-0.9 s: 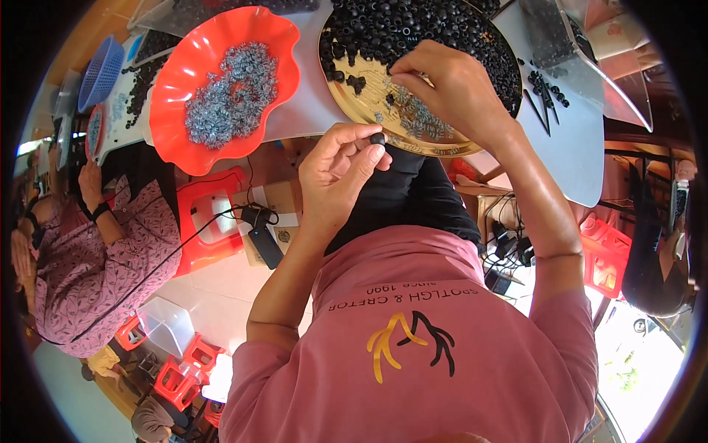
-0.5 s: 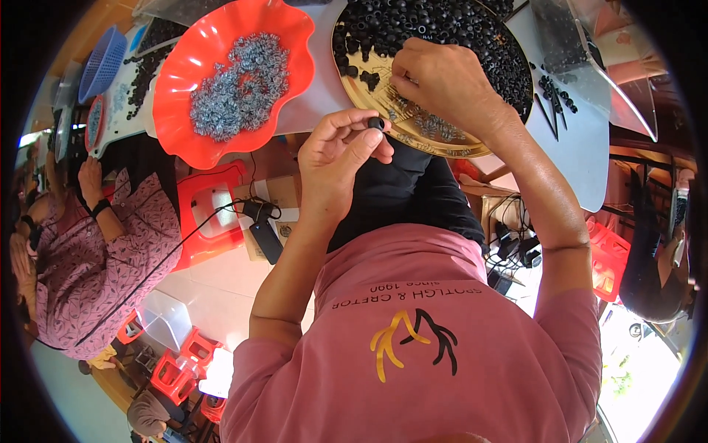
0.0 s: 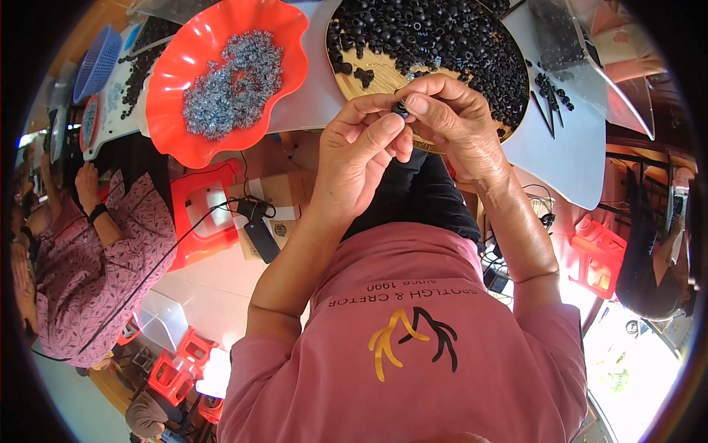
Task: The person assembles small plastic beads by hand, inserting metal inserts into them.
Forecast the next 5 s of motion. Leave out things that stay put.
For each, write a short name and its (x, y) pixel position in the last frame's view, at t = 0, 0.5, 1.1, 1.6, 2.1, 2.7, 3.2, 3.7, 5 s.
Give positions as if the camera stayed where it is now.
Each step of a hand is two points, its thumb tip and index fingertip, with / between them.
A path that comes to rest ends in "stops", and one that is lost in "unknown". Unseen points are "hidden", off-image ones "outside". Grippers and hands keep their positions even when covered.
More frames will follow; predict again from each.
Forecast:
round black plastic bead: (400, 110) (407, 143) (376, 137) (382, 116) (418, 109) (413, 153) (423, 166) (428, 155) (460, 144)
small metal insert: (403, 105) (391, 121) (380, 137) (386, 115) (421, 107) (416, 154) (426, 166) (431, 156) hidden
small black plastic cap: hidden hidden hidden (420, 91) hidden hidden hidden (475, 169) (477, 149)
left hand: (390, 120)/(395, 97) (400, 152)/(404, 135) (369, 145)/(371, 126) (375, 125)/(378, 102) (411, 118)/(413, 95) (405, 166)/(414, 137) (416, 178)/(424, 150) (421, 166)/(430, 137) (455, 154)/(458, 131)
right hand: (413, 95)/(401, 95) (426, 163)/(421, 143) (398, 91)/(393, 82) (423, 101)/(407, 83) (461, 83)/(445, 70) (413, 201)/(414, 193) (409, 211)/(410, 208) (468, 182)/(455, 159) (486, 154)/(483, 138)

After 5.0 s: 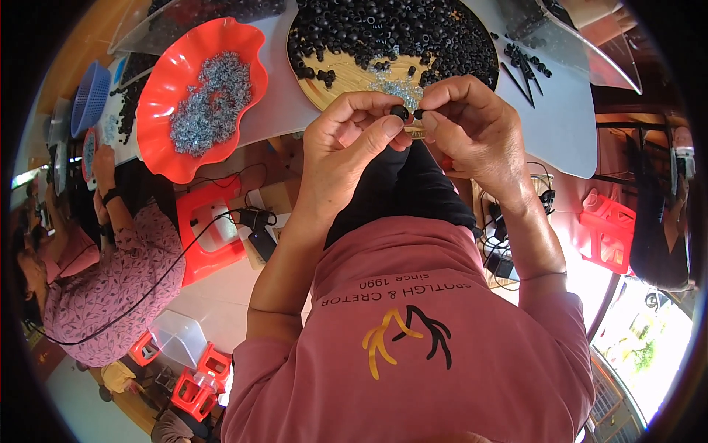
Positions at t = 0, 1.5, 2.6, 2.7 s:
left hand: (393, 122)/(396, 102) (410, 141)/(419, 118) (359, 147)/(365, 121) (361, 146)/(366, 121)
right hand: (428, 117)/(424, 103) (422, 126)/(398, 133) (423, 41)/(418, 29) (422, 41)/(417, 30)

